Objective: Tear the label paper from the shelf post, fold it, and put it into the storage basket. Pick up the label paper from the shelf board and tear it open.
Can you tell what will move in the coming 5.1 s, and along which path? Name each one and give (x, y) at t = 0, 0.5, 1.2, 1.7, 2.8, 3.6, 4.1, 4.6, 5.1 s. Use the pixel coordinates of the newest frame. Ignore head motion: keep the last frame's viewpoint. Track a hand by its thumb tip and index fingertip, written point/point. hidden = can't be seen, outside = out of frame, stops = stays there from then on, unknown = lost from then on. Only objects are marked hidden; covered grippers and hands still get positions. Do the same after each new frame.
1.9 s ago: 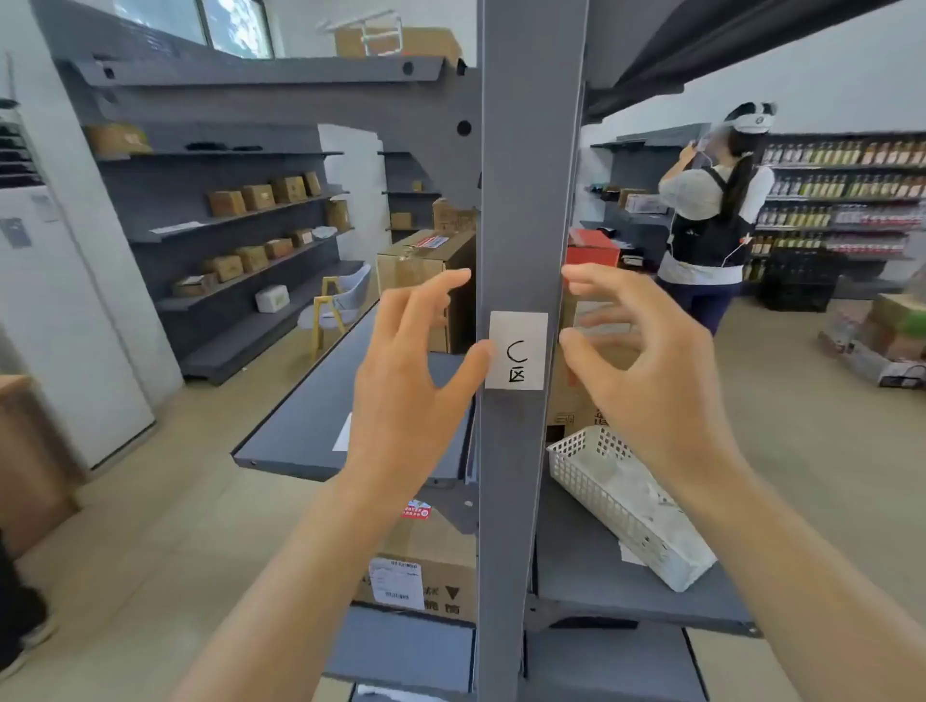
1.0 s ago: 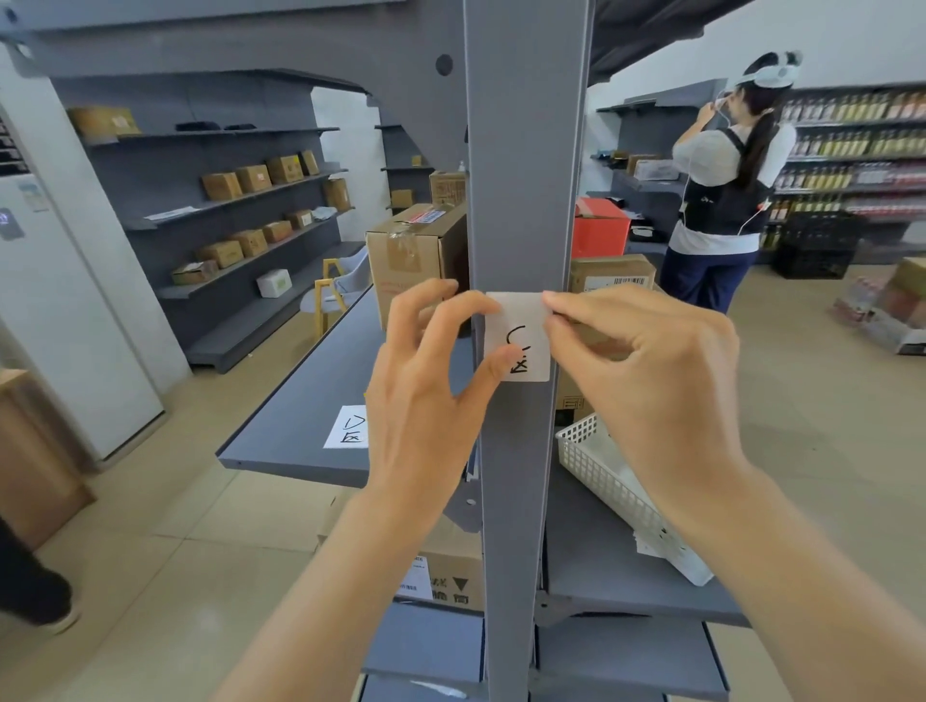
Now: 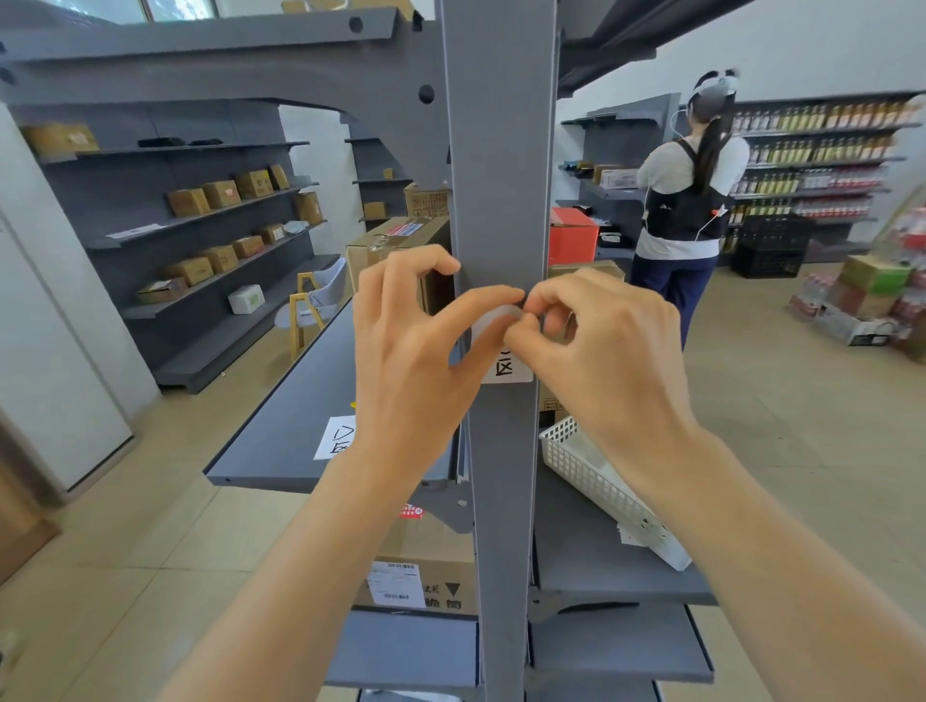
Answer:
white paper label marked C区: (502, 352) (502, 357) (490, 333) (483, 344) (703, 361) (664, 483) stops
left hand: (507, 307)/(504, 292) (493, 321)/(488, 321) (475, 360)/(469, 301) (483, 328)/(493, 328) (698, 341)/(709, 338) (665, 412)/(668, 385) (649, 303)/(676, 250) (261, 313)/(268, 249) (314, 425)/(331, 403)
right hand: (527, 321)/(529, 326) (511, 345)/(519, 342) (505, 337)/(489, 286) (496, 331)/(486, 334) (704, 347)/(702, 341) (692, 410)/(669, 393) (724, 270)/(712, 228) (380, 313)/(341, 291) (355, 415)/(344, 394)

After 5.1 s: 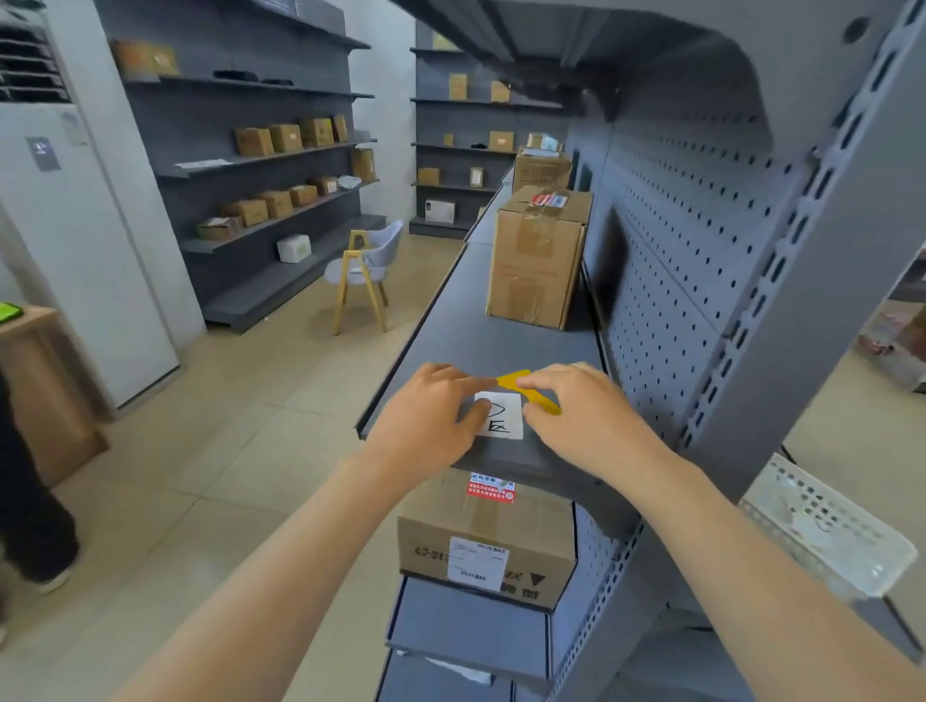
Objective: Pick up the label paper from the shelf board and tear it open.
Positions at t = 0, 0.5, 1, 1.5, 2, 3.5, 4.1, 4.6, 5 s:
white paper label marked D区: (498, 415) (488, 434) (492, 445) (507, 322) (529, 268) (597, 284) (578, 275) (562, 255) (910, 407)
translucent white backing paper: hidden hidden hidden hidden hidden hidden (632, 278) (812, 299) outside
left hand: (481, 399)/(492, 377) (474, 438)/(469, 424) (481, 443)/(473, 411) (477, 295)/(452, 263) (495, 251)/(454, 213) (579, 275)/(603, 284) (520, 264)/(548, 269) (503, 275)/(536, 288) (874, 378)/(925, 410)
right hand: (532, 397)/(512, 371) (485, 456)/(478, 433) (504, 480)/(486, 454) (554, 355)/(545, 375) (549, 329)/(549, 333) (588, 298)/(579, 303) (700, 283)/(682, 301) outside/(904, 345) outside

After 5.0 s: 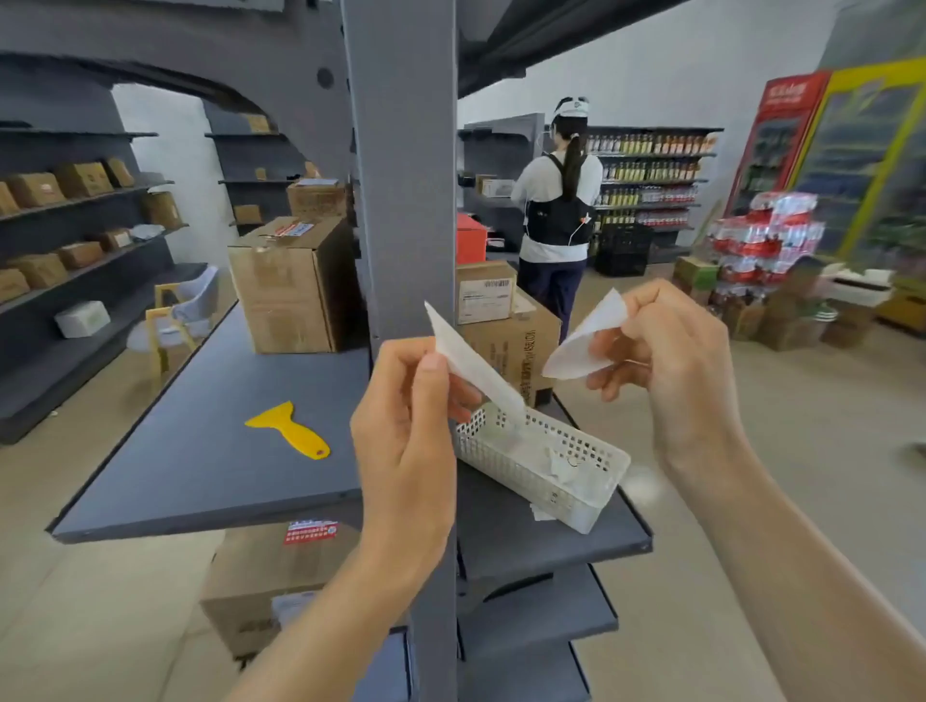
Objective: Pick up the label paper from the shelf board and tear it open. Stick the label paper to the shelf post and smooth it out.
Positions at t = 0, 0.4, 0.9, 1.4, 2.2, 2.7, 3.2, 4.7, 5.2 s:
white paper label marked D区: (475, 365) (588, 337) (540, 355) (545, 329) (607, 261) (430, 302) (421, 311) stops
translucent white backing paper: (586, 342) (643, 354) (562, 449) (555, 441) stops
left hand: (430, 350)/(460, 367) (547, 351)/(567, 359) (514, 364)/(524, 370) (518, 335)/(521, 341) (567, 253)/(572, 264) (389, 291)/(393, 307) (386, 298)/(384, 319) (384, 266)/(360, 255) (401, 326)/(364, 251)
right hand: (622, 322)/(604, 334) (675, 332)/(674, 349) (574, 417)/(582, 434) (581, 336)/(581, 380) (632, 245)/(633, 278) (471, 280)/(469, 323) (452, 287)/(463, 327) (429, 246)/(465, 272) (420, 308)/(454, 293)

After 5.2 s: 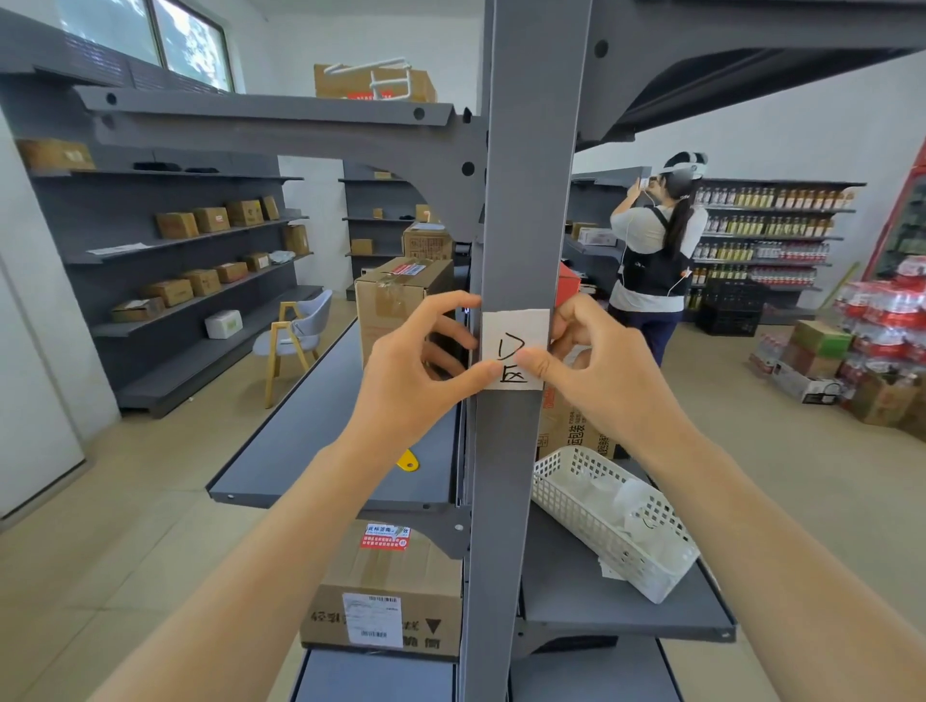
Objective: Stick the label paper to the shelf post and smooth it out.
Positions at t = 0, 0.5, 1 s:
left hand: (497, 364)/(474, 299) (509, 355)/(478, 297) (492, 339)/(476, 298)
right hand: (515, 351)/(545, 340) (523, 344)/(556, 354) (528, 327)/(554, 333)

